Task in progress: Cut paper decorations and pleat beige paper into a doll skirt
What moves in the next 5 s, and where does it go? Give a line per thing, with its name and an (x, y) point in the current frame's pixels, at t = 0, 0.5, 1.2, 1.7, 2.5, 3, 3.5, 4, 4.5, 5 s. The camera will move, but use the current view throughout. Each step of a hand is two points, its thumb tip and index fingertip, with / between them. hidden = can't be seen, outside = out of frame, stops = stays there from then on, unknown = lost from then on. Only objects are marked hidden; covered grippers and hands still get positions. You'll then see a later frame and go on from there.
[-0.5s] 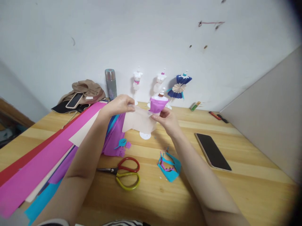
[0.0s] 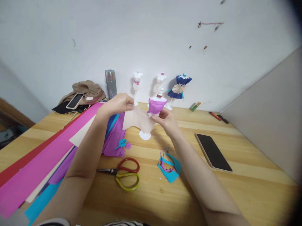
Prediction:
beige paper sheet: (139, 120) (140, 119) (142, 124) (141, 123) (142, 126) (146, 131) (139, 128) (110, 104) (107, 108) (105, 109)
scissors with red and yellow handles: (121, 173) (121, 173) (121, 173) (121, 173) (121, 173) (121, 173) (121, 173) (121, 173) (120, 179) (131, 150)
left hand: (132, 108)/(130, 110) (144, 105)/(140, 109) (149, 107)/(145, 111) (144, 107)/(139, 110) (131, 109)/(127, 112) (130, 117)/(124, 118) (120, 108)/(116, 110) (89, 75)/(93, 85) (98, 86)/(98, 90) (96, 87)/(93, 90)
right hand: (149, 116)/(150, 110) (149, 119)/(150, 113) (149, 117)/(150, 112) (149, 117)/(150, 110) (159, 127)/(168, 129) (169, 113)/(174, 115) (166, 113)/(169, 114) (140, 162)/(140, 161) (125, 177)/(119, 174) (131, 155)/(123, 146)

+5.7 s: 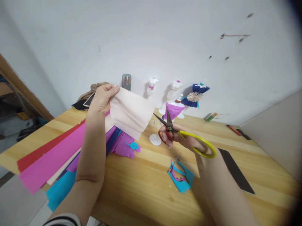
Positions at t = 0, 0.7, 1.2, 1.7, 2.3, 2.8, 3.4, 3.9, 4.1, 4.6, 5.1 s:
beige paper sheet: (131, 112) (134, 116) (134, 117) (131, 112) (128, 103) (128, 129) (128, 131) (148, 151) (155, 148) (182, 145) (139, 116)
scissors with red and yellow handles: (178, 132) (177, 132) (176, 132) (173, 151) (135, 177) stops
left hand: (122, 86)/(117, 91) (129, 91)/(125, 95) (131, 92)/(127, 97) (125, 84)/(120, 90) (119, 81)/(115, 84) (118, 83)/(112, 93) (113, 87)/(121, 98) (147, 137)/(144, 135) (167, 127)/(162, 135) (164, 131)/(164, 130) (132, 102)/(128, 103)

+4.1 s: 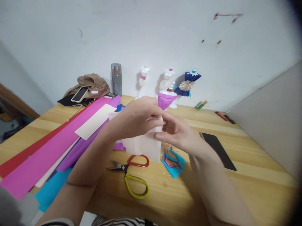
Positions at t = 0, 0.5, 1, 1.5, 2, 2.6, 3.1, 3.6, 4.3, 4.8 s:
beige paper sheet: (144, 142) (171, 137) (125, 108) (121, 105) (136, 143) (155, 191) (156, 188) stops
white tape roll: (155, 117) (155, 117) (155, 117) (155, 117) (155, 117) (155, 115) (176, 124) (184, 138) (185, 130) (191, 128)
left hand: (158, 119)/(153, 127) (156, 122)/(156, 122) (118, 93)/(114, 95) (114, 88)/(107, 91) unknown
right hand: (154, 136)/(145, 116) (175, 123)/(173, 111) unknown

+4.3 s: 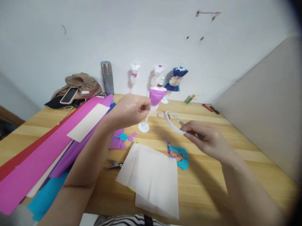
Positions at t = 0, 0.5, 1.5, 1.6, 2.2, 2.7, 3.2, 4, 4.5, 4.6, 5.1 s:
white tape roll: (176, 122) (180, 120) (177, 117) (175, 116) (181, 102) (185, 104) (184, 105) (180, 109) (170, 123) (170, 126) (162, 129)
left hand: (143, 111)/(144, 116) (163, 124)/(162, 130) (158, 122)/(160, 129) (158, 122)/(161, 128) (165, 114)/(167, 113) (167, 120)/(172, 109) (167, 122)/(172, 111) (172, 122)/(174, 121) (153, 132)/(156, 133) (152, 133)/(155, 134) (147, 132)/(150, 135)
right hand: (184, 132)/(181, 134) (175, 131)/(174, 134) (171, 127)/(171, 132) (169, 126)/(169, 130) (170, 113)/(171, 115) (169, 115)/(171, 116) (171, 114)/(174, 116) (162, 123)/(164, 123) (198, 119)/(192, 113) (187, 123)/(178, 118) (171, 134)/(171, 136)

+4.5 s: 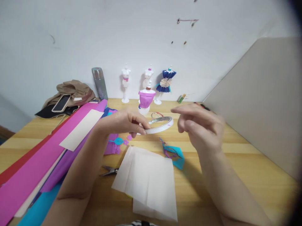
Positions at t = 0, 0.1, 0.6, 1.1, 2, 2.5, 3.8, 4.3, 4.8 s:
scissors with red and yellow handles: (111, 171) (111, 171) (111, 171) (111, 171) (111, 171) (111, 171) hidden (113, 145) (133, 131)
white tape roll: (158, 124) (158, 128) (151, 131) (150, 130) (147, 124) (150, 127) (138, 97) (103, 72) (107, 66)
left hand: (144, 134)/(147, 135) (143, 136)/(146, 136) (139, 135)/(142, 138) (136, 133)/(141, 138) (136, 130)/(130, 135) (136, 133)/(135, 140) (117, 111)/(125, 113) (84, 96)/(94, 104) (92, 96)/(97, 96)
right hand: (183, 118)/(177, 113) (174, 123)/(166, 119) (161, 135)/(161, 137) (160, 134)/(161, 137) (159, 130)/(163, 134) (166, 129)/(169, 131) (110, 178)/(111, 174) (117, 142)/(117, 146) (134, 118)/(137, 122)

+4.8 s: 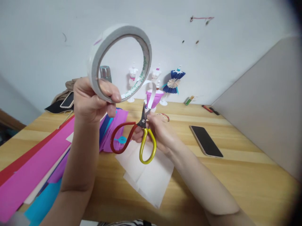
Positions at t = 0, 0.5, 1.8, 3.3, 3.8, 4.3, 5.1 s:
scissors with red and yellow handles: (139, 131) (124, 144) (125, 148) (142, 124) (144, 126) (154, 130) (183, 127)
white tape roll: (120, 63) (132, 72) (128, 71) (128, 92) (138, 103) (148, 96) (173, 94)
left hand: (103, 94)/(108, 94) (117, 98)/(121, 98) (109, 94)/(118, 95) (109, 108)/(111, 106) (116, 115)/(115, 110) (123, 113)/(125, 111) (154, 105)/(155, 107)
right hand: (141, 117)/(143, 122) (135, 146)/(123, 128) (126, 146)/(127, 147) (160, 112)/(134, 124) (155, 113)/(139, 132) (163, 116)/(140, 121) (192, 106)/(171, 118)

